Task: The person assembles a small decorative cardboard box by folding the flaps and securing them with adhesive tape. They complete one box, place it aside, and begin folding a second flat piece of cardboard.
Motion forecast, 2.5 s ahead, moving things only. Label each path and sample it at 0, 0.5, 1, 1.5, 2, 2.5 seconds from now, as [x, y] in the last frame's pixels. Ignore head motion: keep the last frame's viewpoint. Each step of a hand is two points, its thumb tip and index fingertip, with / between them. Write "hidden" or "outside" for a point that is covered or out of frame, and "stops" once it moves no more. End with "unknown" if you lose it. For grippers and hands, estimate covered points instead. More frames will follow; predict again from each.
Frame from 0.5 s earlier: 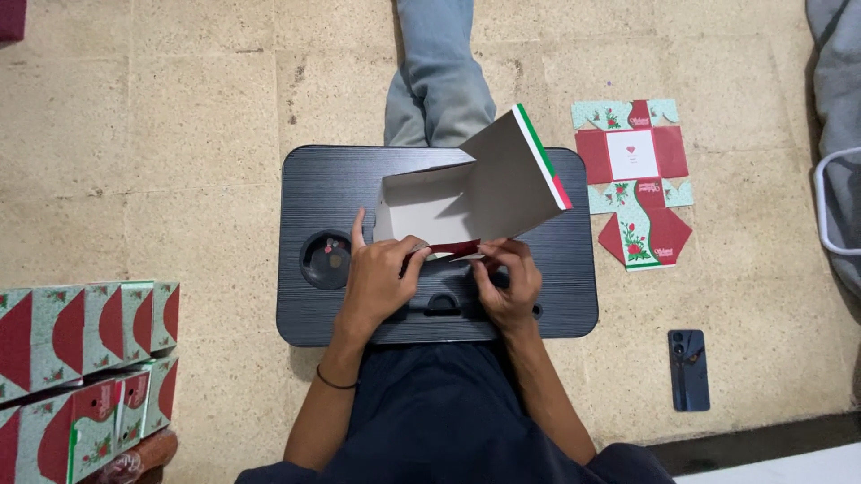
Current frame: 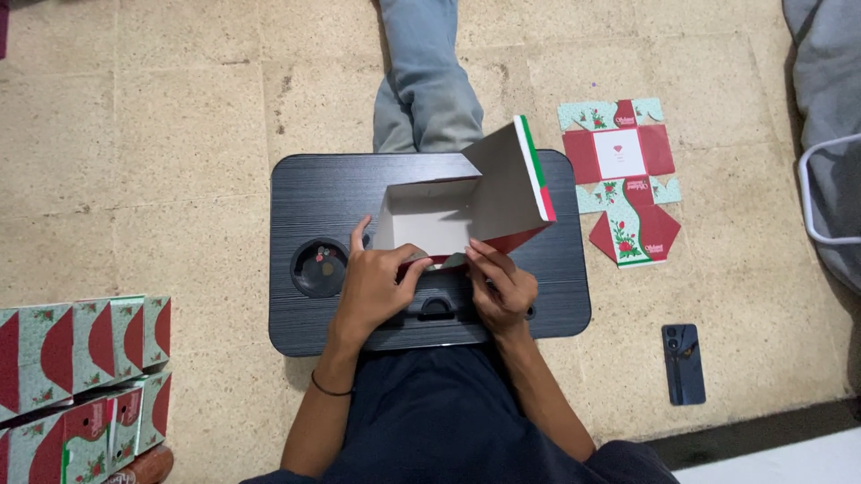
left hand: [429, 260]/[424, 260] [432, 259]/[425, 258] [437, 262]/[430, 259] [439, 272]/[434, 269] [421, 264]/[420, 261] [412, 286]/[404, 276]

